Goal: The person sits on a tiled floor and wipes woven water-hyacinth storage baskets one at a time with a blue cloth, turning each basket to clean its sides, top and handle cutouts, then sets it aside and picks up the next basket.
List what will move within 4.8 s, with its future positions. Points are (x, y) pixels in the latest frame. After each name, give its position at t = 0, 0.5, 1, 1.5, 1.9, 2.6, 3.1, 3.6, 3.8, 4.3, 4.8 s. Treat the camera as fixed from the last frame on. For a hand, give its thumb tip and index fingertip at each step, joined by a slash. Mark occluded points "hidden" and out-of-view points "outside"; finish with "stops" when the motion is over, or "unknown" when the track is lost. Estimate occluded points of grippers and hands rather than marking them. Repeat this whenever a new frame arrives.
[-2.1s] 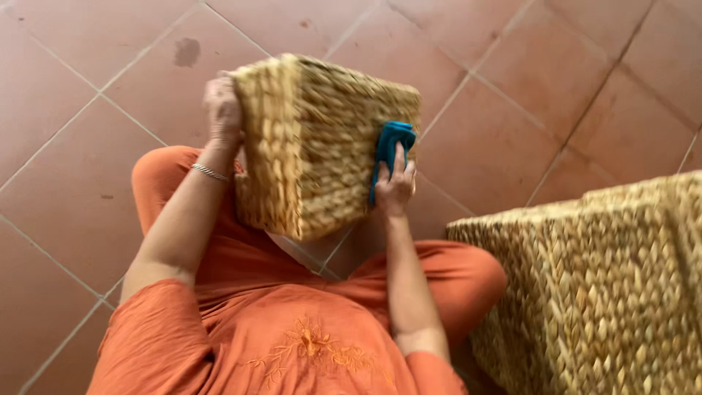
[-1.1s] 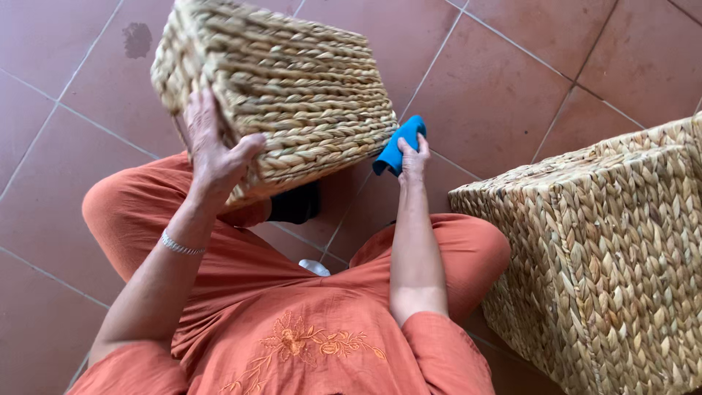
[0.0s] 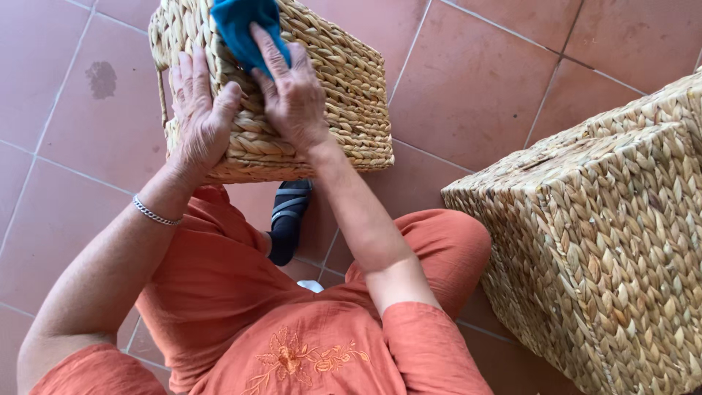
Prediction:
large woven basket with handle cutouts: (283, 88) (268, 87) (265, 91) (270, 95) (267, 92) (249, 76) (251, 78) (249, 71) (249, 74) (235, 69) (254, 72)
blue cloth: (248, 29) (383, 121) (352, 120) (266, 96) (391, 138) (298, 1) (316, 73) (352, 106) (361, 118) (305, 88) (271, 66)
left hand: (233, 91)/(194, 50) (220, 83)/(187, 43) (202, 80)/(176, 43) (209, 68)/(192, 37) (202, 70)/(181, 35) (238, 71)/(191, 29) (214, 35)/(181, 4) (205, 26)/outside (211, 22)/outside (199, 17)/outside (226, 29)/(197, 1)
right hand: (261, 69)/(264, 22) (368, 119)/(387, 99) (344, 138)/(355, 109) (272, 140)/(279, 102) (374, 139)/(391, 115) (288, 11)/outside (299, 73)/(313, 42) (337, 103)/(354, 75) (343, 102)/(365, 79) (297, 94)/(312, 58) (271, 97)/(282, 54)

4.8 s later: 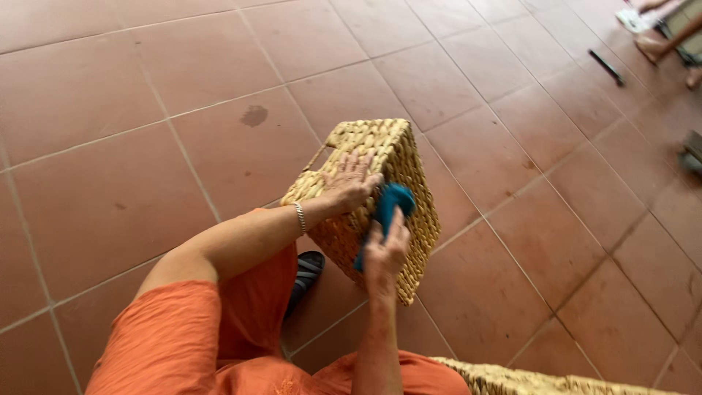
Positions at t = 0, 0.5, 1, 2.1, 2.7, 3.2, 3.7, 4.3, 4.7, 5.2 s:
large woven basket with handle cutouts: (371, 203) (369, 202) (374, 208) (353, 222) (327, 216) (334, 173) (312, 192) (300, 234) (311, 246) (302, 230)
blue cloth: (391, 211) (419, 292) (377, 204) (404, 269) (403, 278) (348, 176) (272, 222) (290, 198) (307, 239) (289, 273)
left hand: (379, 174)/(370, 149) (375, 181)/(365, 155) (354, 190)/(367, 168) (321, 196)/(317, 161) (270, 181)/(266, 177) (269, 168)/(280, 166) (292, 110)/(294, 118) (274, 147)/(286, 151) (295, 162)/(307, 170) (269, 145)/(286, 153)
right hand: (376, 226)/(401, 210) (413, 278)/(436, 275) (356, 230)/(385, 208) (391, 271)/(414, 260) (404, 269)/(408, 259) (343, 200)/(353, 171) (273, 258)/(274, 225) (303, 229)/(292, 204) (317, 262)/(307, 240) (301, 300)/(287, 278)

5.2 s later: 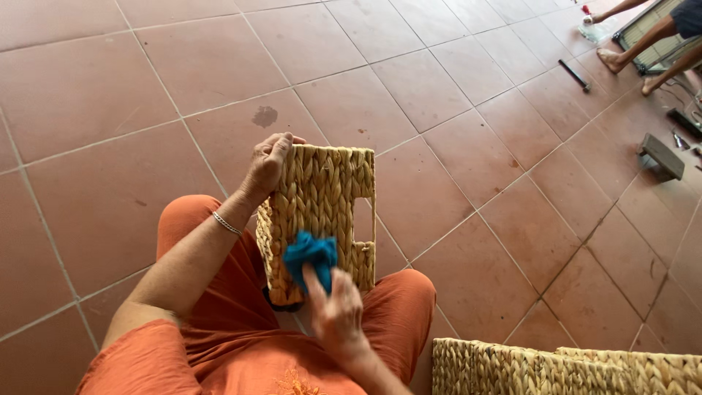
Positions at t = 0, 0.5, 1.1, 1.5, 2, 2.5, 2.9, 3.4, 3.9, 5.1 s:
large woven basket with handle cutouts: (318, 219) (325, 242) (326, 243) (322, 224) (324, 248) (324, 214) (333, 207) (334, 217) hidden (266, 108)
blue cloth: (310, 258) (340, 153) (366, 174) (356, 236) (368, 167) (371, 241) (314, 265) (345, 194) (387, 297) (387, 210)
left hand: (288, 140)/(303, 148) (302, 166)/(315, 172) (325, 177)/(328, 178) (310, 147)/(314, 147) (310, 181)/(312, 177) (302, 141)/(307, 144) (309, 135)/(313, 140) (317, 154)/(321, 154) unknown
right hand: (321, 283)/(311, 261) (335, 189)/(338, 163) (362, 201)/(371, 177) (354, 263)/(356, 236) (363, 197)/(369, 172) (359, 269)/(368, 243) (325, 293)/(318, 266) (350, 228)/(345, 201) (378, 305)/(394, 289) (391, 197)/(397, 190)

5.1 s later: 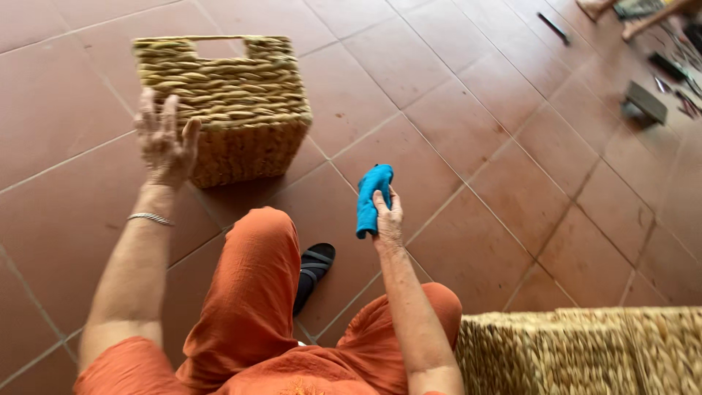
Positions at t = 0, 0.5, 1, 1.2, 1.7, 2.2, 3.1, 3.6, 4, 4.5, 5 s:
large woven basket with handle cutouts: (225, 108) (256, 151) stops
blue cloth: (373, 195) (479, 306) outside outside outside outside (479, 318) (520, 302) (435, 251) (486, 252) (355, 240)
narrow woven basket: (537, 357) (537, 357) (537, 357) (537, 357) outside outside (435, 231) (424, 255) (432, 265) (426, 266) (426, 253)
right hand: (375, 182)/(381, 173) (484, 310)/(496, 302) outside outside outside outside (487, 283)/(490, 274) (515, 293)/(538, 290) (428, 265)/(435, 249) (474, 261)/(488, 245) (366, 260)/(358, 244)

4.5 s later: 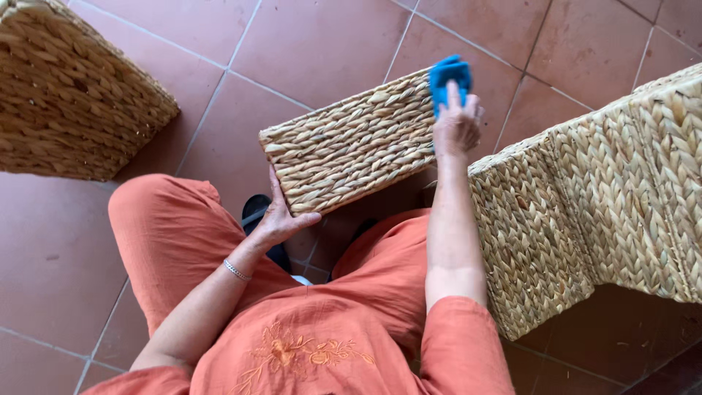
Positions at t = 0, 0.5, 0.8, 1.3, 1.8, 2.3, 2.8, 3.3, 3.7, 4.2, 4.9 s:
large woven basket with handle cutouts: (75, 97) (75, 97) (75, 97) outside outside (5, 58) (76, 119) (61, 130) (71, 159) (26, 157) (26, 157)
blue cloth: (450, 81) (279, 145) (433, 70) (319, 135) (332, 129) (330, 119) (329, 125) (335, 132) (326, 131) (348, 131) (336, 100)
narrow woven basket: (356, 143) (358, 125) (310, 127) (310, 127) (310, 127) (310, 127) (310, 127) (310, 127) (310, 127) (351, 141) (358, 139)
left hand: (320, 214)/(265, 162) (325, 197)/(272, 145) (259, 139)/(254, 121) (30, 50)/outside outside outside (4, 199)/(24, 172) outside outside (286, 155)/(258, 128) (280, 151)/(250, 122)
right hand: (438, 100)/(450, 72) (305, 161)/(284, 149) (421, 77)/(433, 51) (330, 161)/(320, 135) (341, 154)/(335, 126) (337, 140)/(331, 112) (334, 145)/(332, 117) (340, 151)/(338, 124) (332, 152)/(328, 125) (364, 148)/(352, 130) (350, 114)/(330, 92)

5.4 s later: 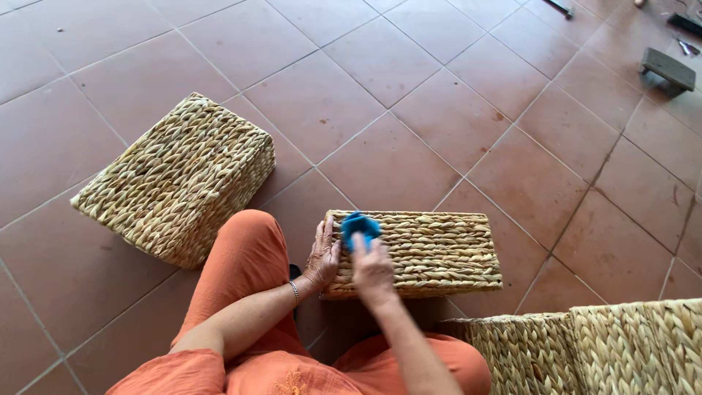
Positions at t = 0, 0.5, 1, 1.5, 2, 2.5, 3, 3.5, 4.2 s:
blue cloth: (360, 230) (492, 240) (363, 236) (421, 221) (457, 226) (323, 247) (498, 242) (404, 230) (506, 264)
left hand: (341, 237)/(330, 206) (345, 233)/(332, 204) (342, 231)/(329, 203) (356, 253)/(330, 204) (360, 292)/(330, 228) (356, 302)/(330, 233) (357, 300)/(327, 232) (344, 315)/(316, 251) (329, 249)/(318, 232)
right hand: (361, 249)/(360, 228) (477, 243)/(495, 226) (368, 255)/(364, 234) (411, 234)/(417, 215) (449, 236)/(456, 217) (333, 266)/(326, 246) (479, 244)/(499, 229) (404, 240)/(408, 225) (505, 254)/(508, 242)

